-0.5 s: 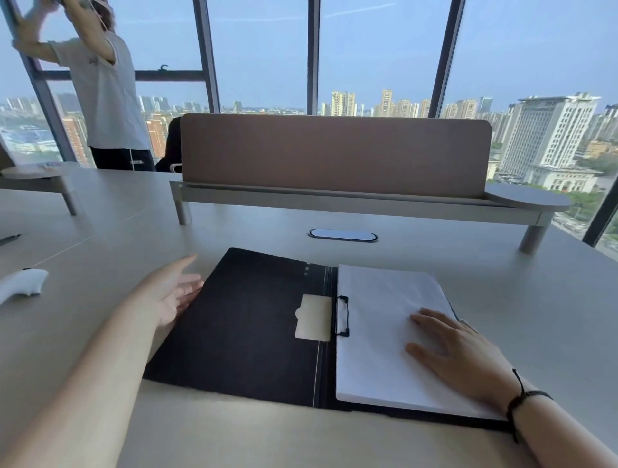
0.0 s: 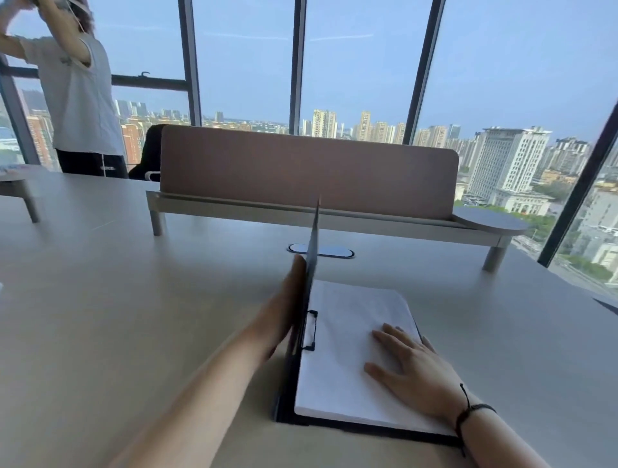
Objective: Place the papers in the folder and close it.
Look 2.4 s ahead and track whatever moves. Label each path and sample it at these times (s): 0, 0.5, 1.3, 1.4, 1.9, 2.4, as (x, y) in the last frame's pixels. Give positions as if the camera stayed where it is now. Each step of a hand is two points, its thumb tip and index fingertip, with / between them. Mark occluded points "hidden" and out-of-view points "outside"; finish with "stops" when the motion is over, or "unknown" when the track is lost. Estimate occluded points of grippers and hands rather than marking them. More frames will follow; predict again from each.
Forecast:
black folder: (333, 352) (363, 358) (396, 362) (420, 364) (521, 344) (522, 318)
left hand: (302, 267)/(324, 284) (361, 357)/(333, 317) (388, 359)/(377, 328) (411, 358)/(398, 327) (522, 340)/(501, 317) (533, 313)/(509, 295)
right hand: (370, 361)/(373, 328) (427, 355)/(420, 351) (391, 357)/(393, 329) (414, 355)/(415, 328) (521, 337)/(515, 321) (528, 308)/(524, 297)

